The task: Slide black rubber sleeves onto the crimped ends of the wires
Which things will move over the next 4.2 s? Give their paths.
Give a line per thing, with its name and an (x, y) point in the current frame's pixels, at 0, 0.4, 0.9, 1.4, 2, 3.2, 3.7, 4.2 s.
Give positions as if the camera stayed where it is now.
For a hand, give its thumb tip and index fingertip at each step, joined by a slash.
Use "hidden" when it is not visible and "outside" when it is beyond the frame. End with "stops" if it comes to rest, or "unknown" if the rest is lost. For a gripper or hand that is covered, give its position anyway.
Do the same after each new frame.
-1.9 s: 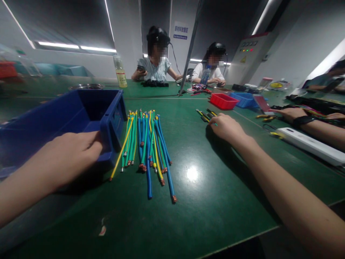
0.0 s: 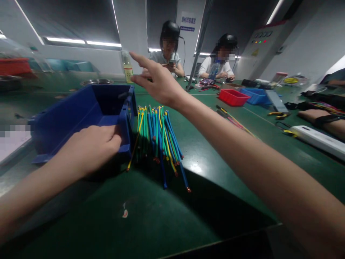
long blue wire with crimped terminal: (177, 153) (177, 153) (181, 153) (190, 150) (199, 109) (192, 124) (194, 127) (197, 129)
narrow black rubber sleeve: hidden hidden hidden hidden hidden (136, 132) (139, 131) (143, 133)
left hand: (115, 135)/(112, 143) (117, 136)/(116, 144) (117, 131)/(123, 130) (110, 114)/(114, 120) (110, 124)/(118, 117) (126, 138)/(130, 129) (130, 141)/(136, 130) (135, 145)/(144, 132)
right hand: (138, 80)/(130, 61) (176, 129)/(180, 127) (174, 132)/(175, 128) (179, 132)/(177, 127) (193, 108)/(185, 101) (187, 126)/(180, 119) (184, 130)/(176, 122) (181, 134)/(171, 126)

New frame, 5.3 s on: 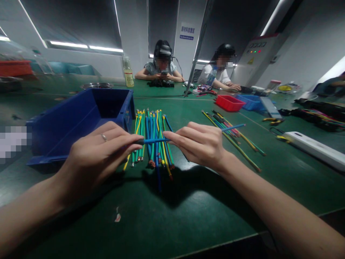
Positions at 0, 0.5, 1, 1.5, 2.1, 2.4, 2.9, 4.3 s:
long blue wire with crimped terminal: (186, 136) (187, 138) (186, 139) (185, 141) (185, 143) (184, 138) (182, 144) (181, 149)
narrow black rubber sleeve: (138, 142) (139, 142) (139, 145) (143, 151) (142, 149) (143, 141) (143, 146) (148, 152)
left hand: (135, 152)/(146, 139) (134, 153)/(145, 140) (136, 154)/(143, 144) (141, 156)/(143, 155) (141, 157)/(142, 152) (136, 151)/(144, 139) (136, 153)/(142, 146) (135, 157)/(136, 156)
right hand: (173, 141)/(166, 135) (172, 141)/(170, 140) (171, 144)/(169, 141) (168, 149)/(165, 143) (165, 150)/(163, 144) (168, 142)/(168, 139) (168, 148)/(164, 144) (162, 156)/(153, 148)

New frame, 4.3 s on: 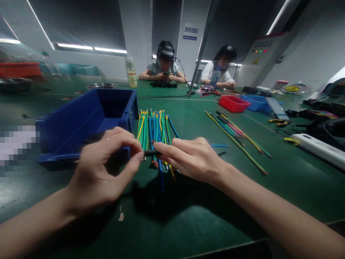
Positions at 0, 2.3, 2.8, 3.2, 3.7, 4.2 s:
long blue wire with crimped terminal: (184, 150) (197, 141) (194, 142) (192, 144) (191, 148) (189, 150)
narrow black rubber sleeve: (151, 153) (229, 151) stops
wide black rubber sleeve: hidden hidden (142, 147) (141, 149) (148, 157) (148, 158)
right hand: (165, 157)/(157, 149) (168, 148)/(178, 147) (168, 149)/(178, 147) (166, 152)/(175, 150) (163, 157)/(172, 156) (165, 158)/(155, 152)

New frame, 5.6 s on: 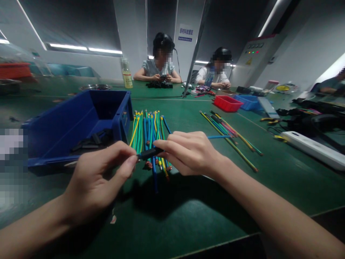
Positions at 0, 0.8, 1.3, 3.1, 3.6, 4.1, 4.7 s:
long blue wire with crimped terminal: (184, 144) (179, 144) (182, 139) (180, 140) (178, 139) (166, 131) (211, 145)
wide black rubber sleeve: (150, 153) (143, 150) (142, 147) (143, 143) (145, 143) (123, 129) (190, 120)
left hand: (135, 158)/(135, 168) (130, 156)/(130, 164) (132, 152)/(129, 150) unknown
right hand: (160, 154)/(157, 147) (161, 152)/(161, 144) (166, 147)/(164, 143) (172, 143)/(155, 136) (171, 143)/(161, 138) (171, 135)/(172, 134) (199, 128)/(203, 132)

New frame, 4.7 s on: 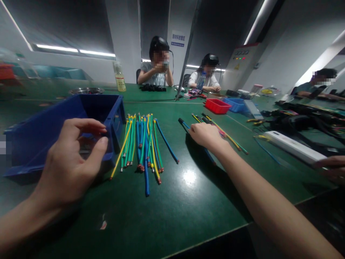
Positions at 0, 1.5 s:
long blue wire with crimped terminal: (202, 145) (216, 136)
wide black rubber sleeve: (182, 122) (198, 118)
left hand: (107, 140)/(101, 126) (109, 141)/(109, 135)
right hand: (191, 130)/(194, 134) (210, 126)/(213, 126)

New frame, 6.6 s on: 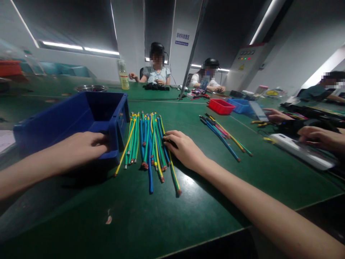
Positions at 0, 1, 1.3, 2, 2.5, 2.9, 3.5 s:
yellow-green wire with crimped terminal: (169, 153) (196, 147) (201, 155) (202, 156) (192, 143) (178, 126) (184, 129)
wide black rubber sleeve: hidden (99, 118) (99, 125) (104, 124) (111, 120) (123, 127) (120, 130)
left hand: (105, 144)/(108, 147) (103, 126)/(104, 126) (112, 130)/(105, 129) (112, 129)/(117, 118) (108, 129)/(113, 114) (119, 139)/(126, 121) (114, 137)/(123, 123)
right hand: (166, 144)/(163, 141) (187, 140)/(180, 132) (188, 144)/(184, 141) (179, 136)/(181, 134) (172, 126)/(173, 127) (172, 130)/(165, 123) (179, 131)/(173, 128)

